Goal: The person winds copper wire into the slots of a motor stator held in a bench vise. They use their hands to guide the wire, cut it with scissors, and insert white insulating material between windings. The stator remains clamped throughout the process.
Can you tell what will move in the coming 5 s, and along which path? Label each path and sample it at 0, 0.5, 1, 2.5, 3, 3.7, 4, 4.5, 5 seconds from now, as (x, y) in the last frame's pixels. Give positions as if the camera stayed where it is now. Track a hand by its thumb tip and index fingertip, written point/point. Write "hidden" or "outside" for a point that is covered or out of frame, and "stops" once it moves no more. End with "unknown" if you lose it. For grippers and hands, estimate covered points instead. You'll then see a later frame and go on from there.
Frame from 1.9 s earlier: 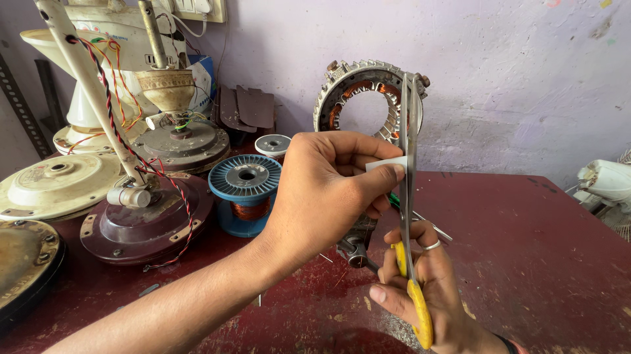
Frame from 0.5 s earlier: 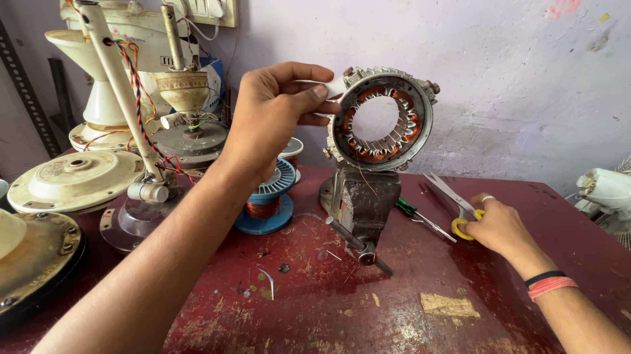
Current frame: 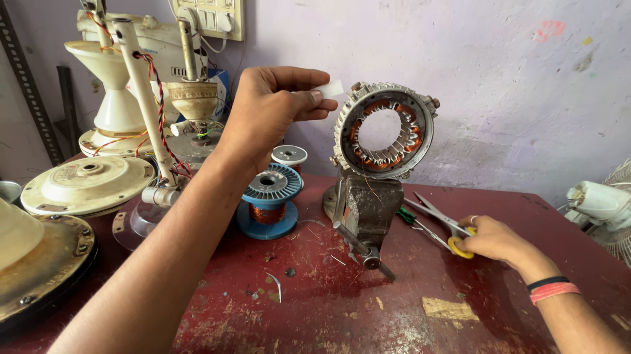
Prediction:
white insulating paper strip: (330, 89) (347, 98) (381, 124) (384, 126) (382, 130) (393, 107) (394, 106) (397, 108) (388, 118)
left hand: (317, 92)/(326, 78) (336, 95)/(333, 87) (372, 118)/(371, 104) (376, 133)/(381, 120) (374, 136)/(379, 126) (385, 119)/(389, 111) (386, 119)/(387, 116) (386, 120)/(391, 133) (386, 130)/(390, 147)
right hand: (460, 245)/(464, 226) (444, 148)/(444, 127) (383, 138)/(382, 109) (399, 128)/(395, 117) (395, 128)/(395, 125) (397, 111)/(398, 108) (398, 110)/(398, 111) (408, 107)/(403, 116) (399, 115)/(396, 126)

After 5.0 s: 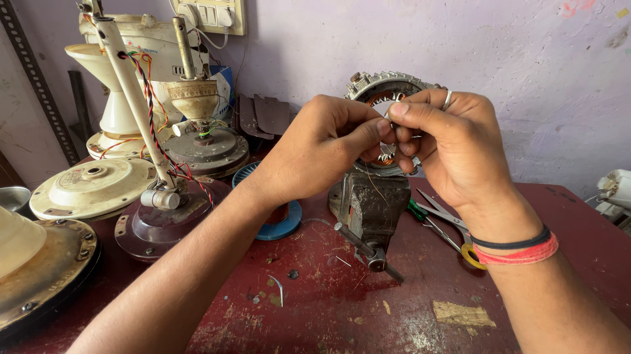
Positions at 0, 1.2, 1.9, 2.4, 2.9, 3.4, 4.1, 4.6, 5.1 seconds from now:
white insulating paper strip: (390, 111) (381, 128) (390, 113) (385, 120) (388, 121) (386, 140) (384, 150) (385, 141) (407, 122)
left hand: (389, 124)/(394, 143) (380, 139)/(381, 144) (375, 134)/(377, 139) (378, 137)/(376, 145) (379, 131)/(367, 142) (385, 146)/(385, 156) (384, 156)/(382, 158) (380, 148)/(374, 143) (386, 141)/(373, 112)
right hand: (403, 107)/(400, 119) (390, 117)/(384, 130) (382, 116)/(386, 120) (384, 113)/(383, 120) (394, 104)/(392, 124) (390, 125)/(392, 142) (385, 140)/(385, 146) (393, 146)/(389, 142) (423, 128)/(423, 126)

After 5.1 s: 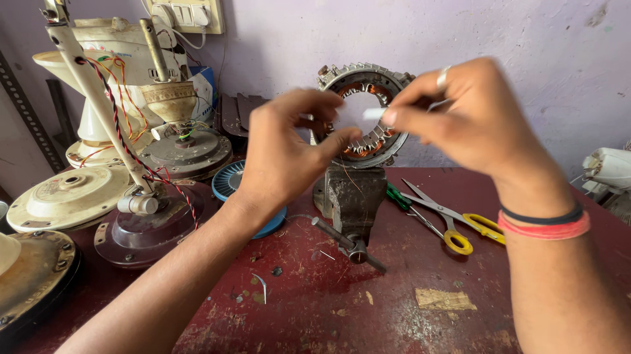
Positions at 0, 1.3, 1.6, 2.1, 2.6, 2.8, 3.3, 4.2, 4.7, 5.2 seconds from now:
white insulating paper strip: (375, 114) (363, 151) (357, 148) (353, 151) (349, 151) (352, 150) (349, 150) (350, 156) (347, 155) (355, 149)
left hand: (355, 135)/(341, 107) (356, 159)/(334, 117) (355, 159)/(334, 119) stops
right hand: (391, 119)/(391, 118) (378, 151)/(377, 148) (369, 143)/(369, 152) (364, 148)/(365, 157) (364, 148)/(367, 153) (365, 149)/(368, 158) (360, 147)/(366, 158) (352, 144)/(355, 157) (349, 164)/(350, 153) (366, 150)/(357, 141)

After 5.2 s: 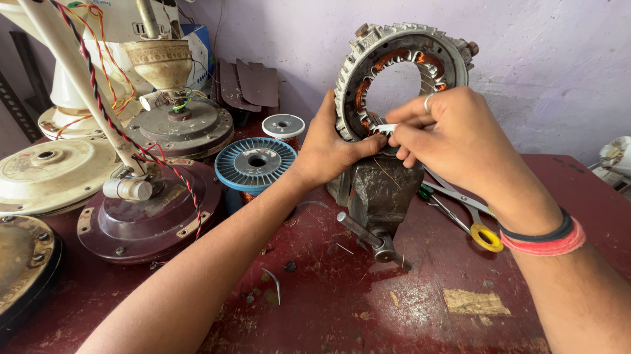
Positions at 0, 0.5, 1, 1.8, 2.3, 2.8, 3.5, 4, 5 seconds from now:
right hand: (401, 129)/(389, 118) (397, 134)/(384, 123) (395, 130)/(384, 120) (401, 131)/(386, 125) (399, 130)/(387, 127) (399, 129)/(391, 123) (388, 142)/(373, 124) (391, 135)/(387, 133) (423, 97)/(417, 99)

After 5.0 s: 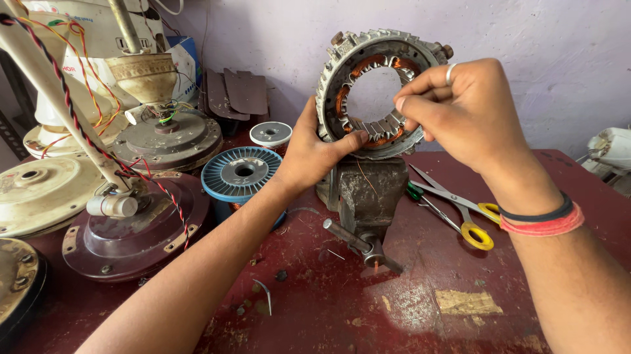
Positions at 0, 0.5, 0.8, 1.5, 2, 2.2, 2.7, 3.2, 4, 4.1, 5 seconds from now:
left hand: (365, 137)/(342, 98) (364, 146)/(344, 99) (363, 147)/(345, 97) (363, 148)/(343, 97) (363, 148)/(346, 99) (368, 144)/(347, 102) (357, 137)/(342, 103) (303, 45)/(320, 63) (353, 34)/(345, 27) (353, 35)/(347, 27) (348, 242)/(333, 232)
right hand: (402, 101)/(397, 103) (400, 108)/(394, 108) (371, 132)/(366, 127) (369, 131)/(364, 134) (399, 120)/(382, 119) (459, 69)/(439, 68) outside/(544, 9) outside (435, 49)/(415, 74) (436, 37)/(414, 65) (397, 279)/(394, 262)

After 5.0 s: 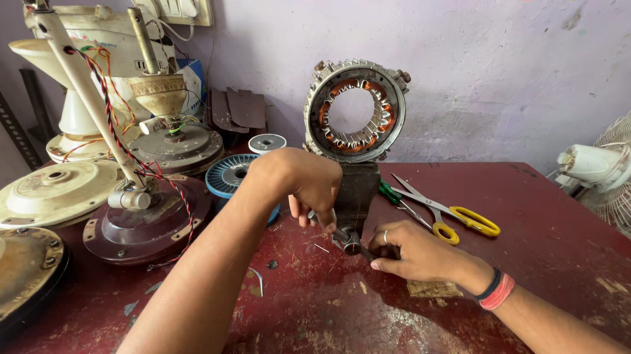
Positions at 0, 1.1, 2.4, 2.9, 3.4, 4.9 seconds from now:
metal vise handle: (347, 239) (338, 237) (313, 212) (314, 216) (341, 247) (336, 234)
left hand: (328, 231)/(317, 224) (288, 212)/(307, 202) (279, 143)/(281, 151) (269, 216)/(287, 162) (323, 237)/(320, 226) (315, 220)/(294, 206)
right hand: (372, 268)/(371, 255) (339, 276)/(336, 261) (326, 261)/(327, 219) (329, 263)/(327, 212) (327, 265)/(326, 228) (322, 272)/(314, 233)

